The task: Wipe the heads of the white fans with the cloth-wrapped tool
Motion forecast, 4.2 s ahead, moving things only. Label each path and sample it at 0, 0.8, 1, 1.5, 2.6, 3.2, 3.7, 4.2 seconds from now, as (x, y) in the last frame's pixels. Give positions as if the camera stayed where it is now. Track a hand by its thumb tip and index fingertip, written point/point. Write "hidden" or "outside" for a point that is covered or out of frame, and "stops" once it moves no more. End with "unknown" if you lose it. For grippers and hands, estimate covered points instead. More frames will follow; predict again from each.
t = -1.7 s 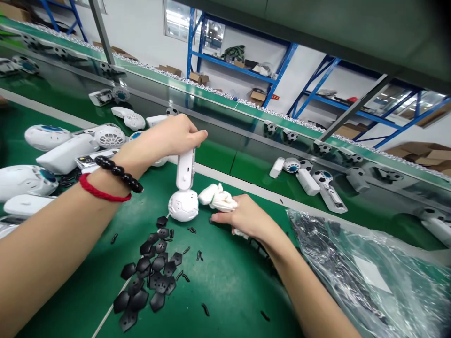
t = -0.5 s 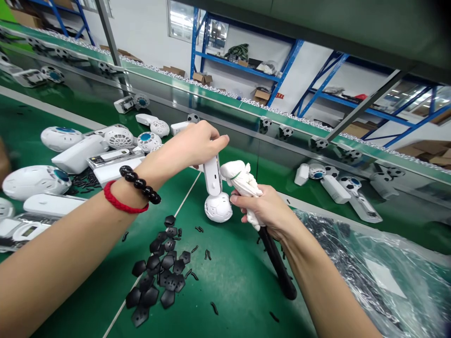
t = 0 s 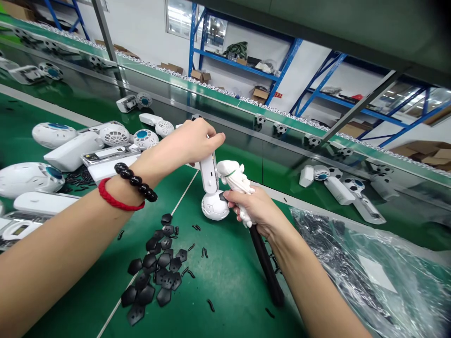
cloth-wrapped mallet with black handle: (240, 183) (256, 179) (243, 195) (276, 174) (270, 186) (271, 185) (320, 184) (371, 195)
white handheld fan: (211, 182) (210, 180) (207, 181) (210, 179) (217, 181) (217, 182) (276, 173) (324, 165)
left hand: (222, 139)/(207, 151) (220, 139)/(211, 153) (221, 137)/(211, 153) (215, 136)/(211, 149) (213, 139)/(215, 150) (211, 142)/(212, 150) unknown
right hand: (223, 196)/(228, 197) (267, 208)/(244, 161) (270, 212)/(236, 174) (276, 194)/(282, 148) (265, 205)/(268, 168) (272, 215)/(260, 168) (324, 201)/(308, 182) (366, 193)/(367, 190)

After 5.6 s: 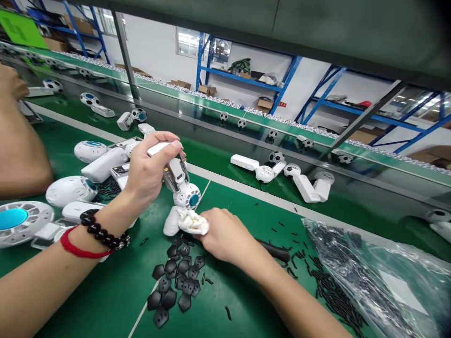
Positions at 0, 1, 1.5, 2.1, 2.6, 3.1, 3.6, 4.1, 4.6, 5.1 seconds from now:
cloth-wrapped mallet with black handle: (190, 223) (215, 241) (228, 222) (248, 198) (247, 199) (249, 196) (197, 253) (252, 199) (247, 197) (241, 192)
white handheld fan with blue center: (178, 177) (187, 203) (187, 203) (188, 201) (187, 196) (187, 196) (183, 190) (195, 199) (209, 200) (207, 197)
left hand: (183, 146)/(175, 143) (181, 171)/(182, 172) (179, 173)/(182, 174) (179, 170)/(181, 170) (179, 165)/(178, 166) (178, 164)/(177, 166) (177, 160)/(184, 162) (203, 169)/(198, 175) (232, 184)/(225, 162) (224, 180)/(215, 158)
right hand: (201, 235)/(204, 240) (218, 229)/(207, 215) (238, 215)/(224, 194) (264, 221)/(234, 185) (260, 221)/(239, 178) (265, 217)/(243, 177) (209, 264)/(213, 267) (235, 214)/(236, 212) (233, 211)/(239, 214) (232, 204)/(233, 202)

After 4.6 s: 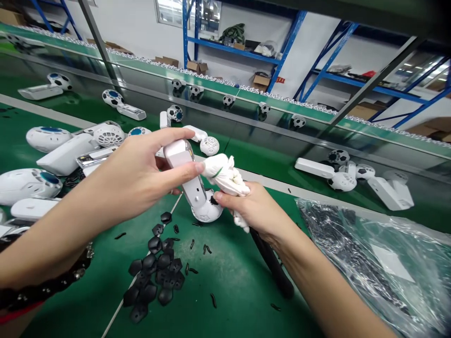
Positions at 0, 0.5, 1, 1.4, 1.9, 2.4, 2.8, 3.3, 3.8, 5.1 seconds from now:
cloth-wrapped mallet with black handle: (230, 180) (224, 175) (221, 197) (233, 186) (221, 194) (220, 194) (248, 178) (169, 322) (247, 192) (212, 171)
white handheld fan with blue center: (193, 186) (187, 184) (182, 180) (181, 182) (178, 181) (177, 182) (176, 181) (174, 177) (174, 183) (174, 182)
black pentagon piece: (214, 199) (210, 200) (206, 198) (204, 196) (201, 213) (198, 232) (196, 250) hidden hidden hidden
black pentagon piece: hidden hidden hidden hidden hidden hidden hidden hidden (229, 218) (199, 195)
left hand: (205, 165)/(200, 140) (196, 161)/(189, 136) (184, 154)/(181, 136) (183, 156)/(181, 136) (183, 156)/(179, 135) (182, 156)/(178, 135) (179, 155)/(174, 133) (171, 149)/(167, 133) (176, 154)/(174, 130) (180, 157)/(177, 134)
right hand: (213, 197)/(222, 200) (213, 189)/(215, 187) (255, 217)/(209, 179) (253, 214)/(222, 165) (244, 209)/(223, 167) (248, 214)/(214, 172) (252, 201)/(237, 156) (197, 333)/(196, 324) (224, 216)/(233, 216) (198, 195)/(205, 187)

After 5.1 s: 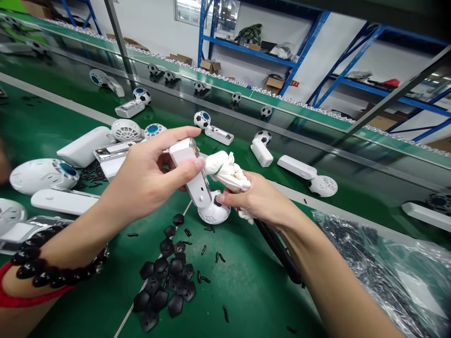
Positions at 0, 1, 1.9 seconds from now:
cloth-wrapped mallet with black handle: (233, 177) (235, 203) (240, 199)
white handheld fan with blue center: (197, 186) (194, 181) (196, 198)
black pentagon piece: (218, 200) hidden (213, 221)
left hand: (208, 160)/(202, 135) (199, 154)/(195, 134) (213, 202)/(210, 181)
right hand: (217, 201)/(225, 192) (271, 232)/(230, 192) (267, 222)/(248, 177)

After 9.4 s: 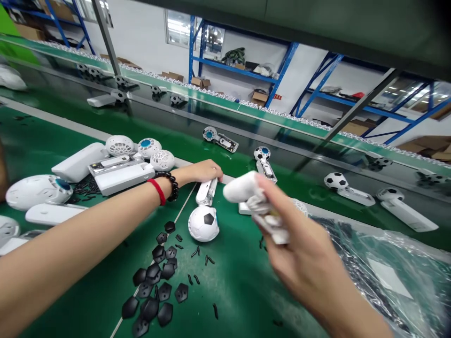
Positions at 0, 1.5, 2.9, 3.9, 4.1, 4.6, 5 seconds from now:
cloth-wrapped mallet with black handle: (262, 205) (246, 217) (214, 201) (234, 189) (231, 188) (215, 183) (203, 181)
white handheld fan: (206, 202) (218, 150) hidden hidden hidden hidden hidden
white handheld fan: hidden hidden (164, 167) (192, 185) (192, 184) (189, 188) (186, 191)
black pentagon piece: hidden hidden (202, 223) (219, 202) (216, 199) (202, 202) (190, 200)
left hand: (219, 178)/(218, 184) (246, 147)/(247, 141) (178, 125)/(166, 132) (230, 145)/(204, 161) (230, 141)/(211, 157) (224, 142)/(212, 157) (217, 142)/(209, 156)
right hand: (272, 233)/(248, 184) (262, 241)/(264, 244) (208, 223)/(217, 224) (215, 203)/(218, 194) (213, 200)/(219, 194) (203, 206)/(208, 204) (190, 202)/(194, 198)

